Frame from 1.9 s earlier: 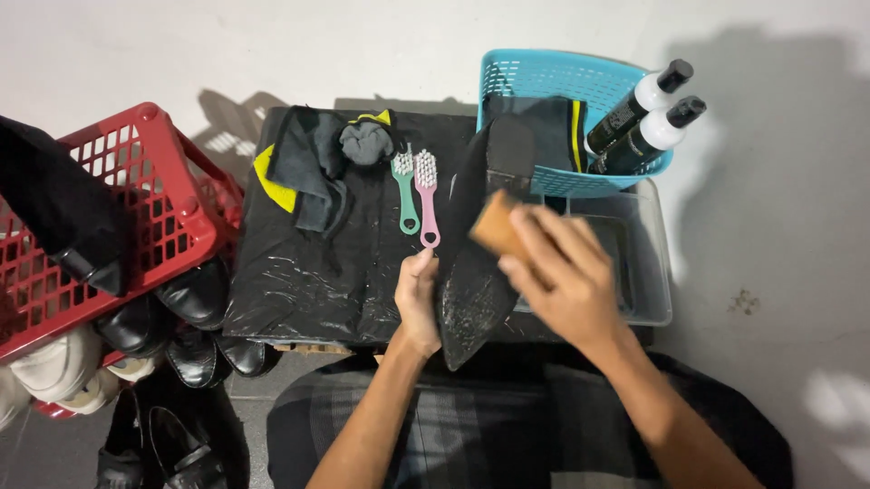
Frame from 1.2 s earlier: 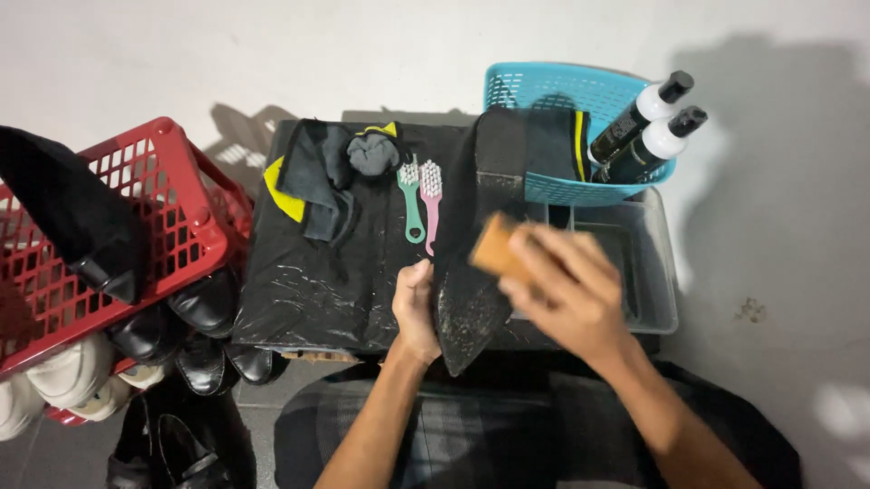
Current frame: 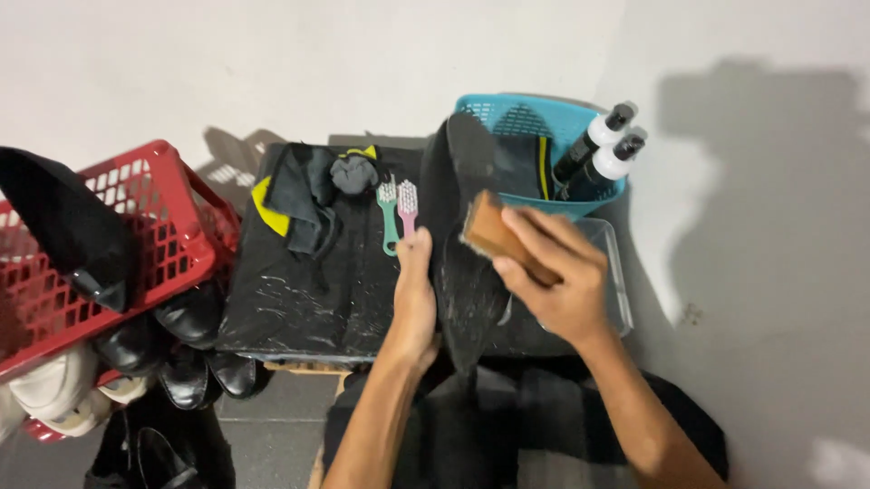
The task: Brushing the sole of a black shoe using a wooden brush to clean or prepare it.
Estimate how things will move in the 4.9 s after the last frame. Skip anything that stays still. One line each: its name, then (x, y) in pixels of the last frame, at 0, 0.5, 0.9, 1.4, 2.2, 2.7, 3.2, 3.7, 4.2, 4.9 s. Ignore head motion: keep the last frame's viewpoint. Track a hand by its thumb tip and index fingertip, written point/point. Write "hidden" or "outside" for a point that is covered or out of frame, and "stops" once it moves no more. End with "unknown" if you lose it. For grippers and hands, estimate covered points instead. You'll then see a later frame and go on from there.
black pointed shoe: (462, 242) (466, 229) (475, 215) (480, 225) (459, 211) (448, 211) (453, 237) (478, 231) (482, 230) (471, 215)
wooden brush: (508, 238) (487, 247) (507, 236) (486, 274) (475, 276) (455, 304) (507, 232) (505, 218) (519, 211) (468, 292)
left hand: (420, 232)/(433, 237) (440, 217)/(428, 207) (451, 216)/(438, 208) (459, 247)/(460, 247) (437, 202)/(465, 213) (420, 206)/(462, 219) (432, 230)/(467, 248) (457, 223)/(493, 244) (457, 225)/(497, 237) (436, 213)/(467, 219)
right hand: (492, 259)/(504, 218) (475, 264)/(479, 229) (499, 256)/(505, 222) (473, 287)/(478, 258) (465, 291)/(471, 267) (445, 314)/(447, 309) (488, 250)/(504, 220) (493, 235)/(503, 204) (504, 231)/(511, 200) (458, 308)/(458, 279)

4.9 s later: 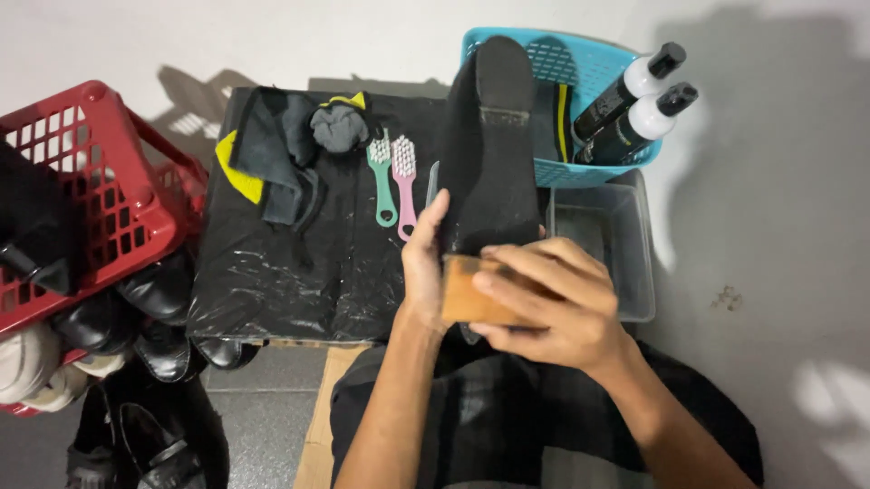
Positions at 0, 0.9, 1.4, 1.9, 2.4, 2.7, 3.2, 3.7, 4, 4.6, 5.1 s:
black pointed shoe: (489, 187) (454, 208) (488, 198) (488, 195) (485, 207) (479, 192) (475, 205) (463, 197) (453, 194) (473, 195) (492, 200)
wooden brush: (491, 293) (499, 253) (547, 228) (544, 181) (529, 211) (522, 229) (519, 256) (521, 236) (487, 301) (539, 168) (555, 92)
left hand: (446, 185)/(484, 191) (428, 211)/(444, 205) (465, 199)/(458, 177) (468, 203)/(465, 178) (451, 189)/(449, 191) (462, 198)/(455, 183) (456, 209)/(478, 195) (434, 197)/(481, 195) (434, 195)/(467, 191) (456, 225)/(433, 165) (486, 255)/(448, 158)
right hand: (476, 312)/(479, 278) (484, 275)/(485, 224) (532, 236)/(539, 188) (531, 209)/(539, 172) (517, 237)/(520, 196) (508, 275)/(520, 207) (506, 270)/(511, 216) (503, 266)/(507, 217) (476, 315)/(479, 282) (524, 192)/(542, 152) (538, 99)/(564, 61)

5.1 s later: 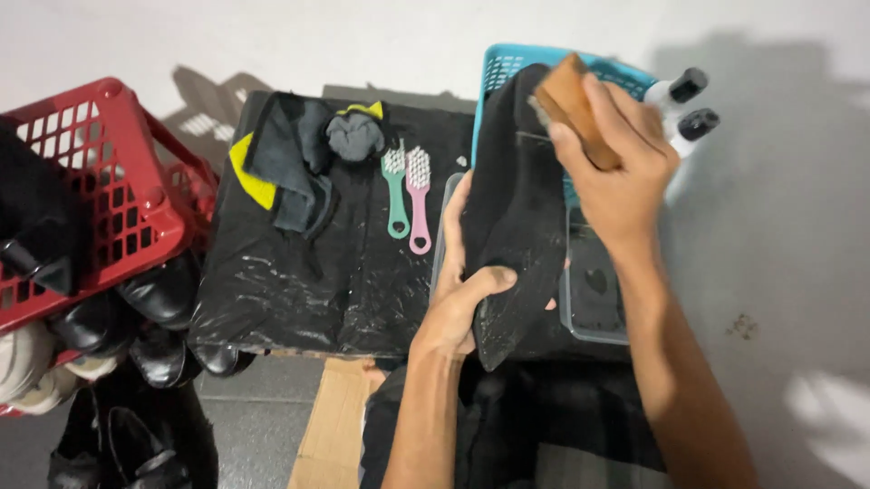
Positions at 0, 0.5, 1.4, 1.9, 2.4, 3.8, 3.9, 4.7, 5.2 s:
black pointed shoe: (515, 217) (501, 222) (485, 226) (473, 221) (487, 217) (472, 212) (471, 201) (459, 197) (455, 184)
wooden brush: (580, 111) (564, 70) (529, 251) (535, 209) (536, 177) (476, 325) (503, 260) (523, 253) (507, 272)
left hand: (509, 273)/(471, 173) (493, 282)/(458, 177) (483, 278)/(448, 194) (467, 275)/(434, 197) (474, 273)/(439, 185) (436, 211)/(469, 203) (437, 211)/(460, 200) (423, 197)/(468, 197) (410, 181)/(453, 176)
right hand: (562, 117)/(592, 81) (535, 96)/(550, 54) (520, 267)/(525, 222) (521, 245)/(536, 201) (527, 207)/(538, 158) (487, 337)/(485, 304) (510, 295)/(512, 259) (513, 293)/(526, 257) (499, 303)/(515, 265)

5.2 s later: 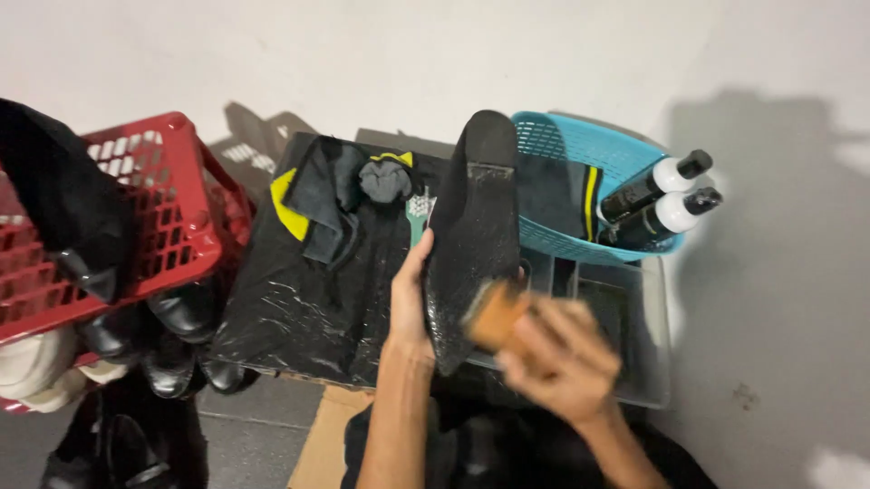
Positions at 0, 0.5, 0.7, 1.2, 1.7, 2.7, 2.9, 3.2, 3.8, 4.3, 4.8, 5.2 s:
black pointed shoe: (473, 242) (504, 254) (510, 250) (521, 250) (495, 255) (463, 280) (450, 283) (452, 281) (470, 283) (456, 268) (473, 271) (471, 270)
wooden brush: (514, 327) (533, 304) (535, 307) (563, 300) (533, 334) (465, 346) (507, 295) (485, 337) (502, 313) (496, 316) (526, 271) (530, 281)
left hand: (433, 235)/(472, 233) (474, 243)/(508, 242) (479, 241)/(509, 244) (491, 248)/(493, 215) (433, 253)/(490, 233) (421, 263)/(468, 280) (414, 268)/(457, 281) (419, 263)/(452, 254) (442, 275)/(459, 284) (426, 261)/(467, 271) (448, 257)/(484, 267) (451, 255)/(485, 258)
right hand: (504, 355)/(521, 322) (525, 327)/(542, 294) (523, 329)/(542, 299) (549, 311)/(573, 267) (523, 359)/(520, 313) (443, 371)/(439, 322) (481, 323)/(492, 275) (480, 357)/(480, 322) (495, 340)/(513, 299) (493, 343)/(497, 311) (510, 304)/(525, 275) (515, 306)/(534, 274)

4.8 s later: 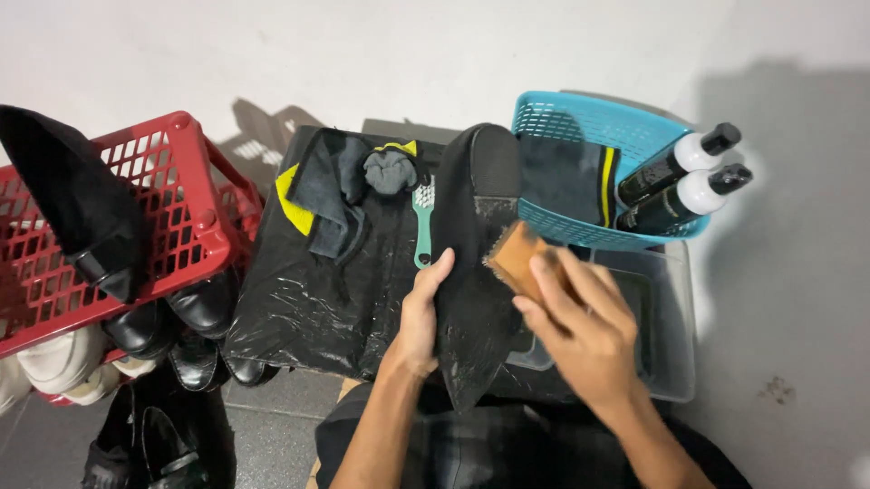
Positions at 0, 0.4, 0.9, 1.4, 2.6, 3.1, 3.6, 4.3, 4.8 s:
black pointed shoe: (478, 268) (475, 267) (486, 271) (489, 273) (543, 301) (547, 316) (539, 314) (527, 318) (516, 314)
wooden brush: (531, 268) (536, 278) (553, 255) (539, 282) (615, 228) (633, 231) (653, 214) (625, 237) (599, 243)
left hand: (450, 254)/(490, 263) (452, 252)/(491, 254) (459, 261)/(488, 260) (475, 264)/(499, 260) (518, 348)/(509, 322) (517, 354)/(500, 333) (501, 352)/(496, 332) (495, 354)/(501, 330) (494, 364)/(503, 333)
right hand: (515, 302)/(530, 272) (521, 304)/(540, 271) (543, 278)/(560, 246) (533, 297)/(548, 266) (602, 256)/(639, 226) (628, 251)/(657, 227) (632, 239)/(660, 218) (606, 259)/(642, 233) (584, 267)/(614, 242)

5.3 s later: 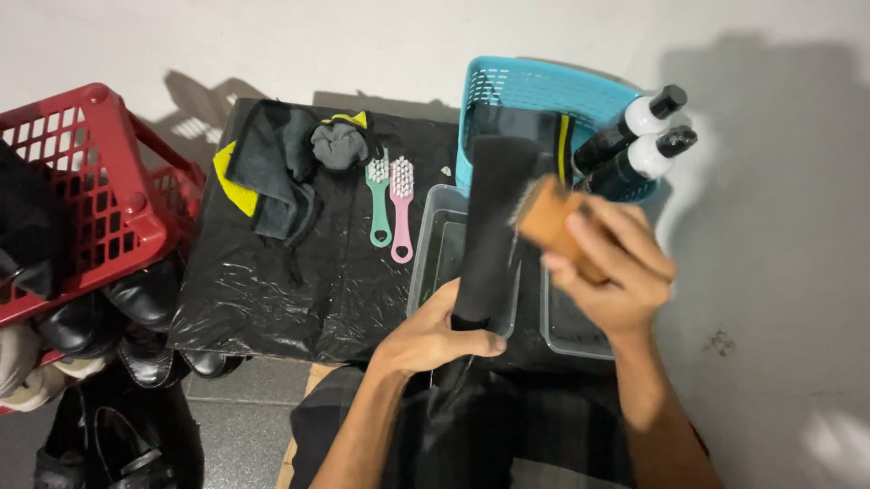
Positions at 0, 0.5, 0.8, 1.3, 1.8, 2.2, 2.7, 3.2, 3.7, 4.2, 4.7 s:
black pointed shoe: (483, 285) (488, 276) (472, 267) (486, 249) (446, 218) (442, 194) (454, 202) (443, 201) (455, 220) (461, 220) (471, 228)
wooden brush: (561, 227) (580, 213) (549, 235) (596, 184) (509, 244) (495, 259) (446, 309) (483, 266) (456, 297) (433, 339) (450, 335)
left hand: (501, 345)/(502, 291) (508, 347)/(498, 321) (502, 339)/(487, 320) (496, 311)/(510, 264) (442, 196)/(444, 209) (435, 173)/(435, 183) (431, 192)/(441, 178) (435, 219)/(436, 189) (445, 235)/(438, 219) (436, 229)/(423, 225) (428, 206)/(472, 228)
right hand: (550, 241)/(573, 213) (567, 229)/(581, 199) (540, 250)/(548, 222) (582, 204)/(610, 173) (496, 270)/(515, 238) (472, 294)/(490, 261) (445, 332)/(458, 281) (469, 306)/(490, 270) (446, 320)/(467, 290) (436, 365)/(452, 319) (450, 359)/(462, 312)

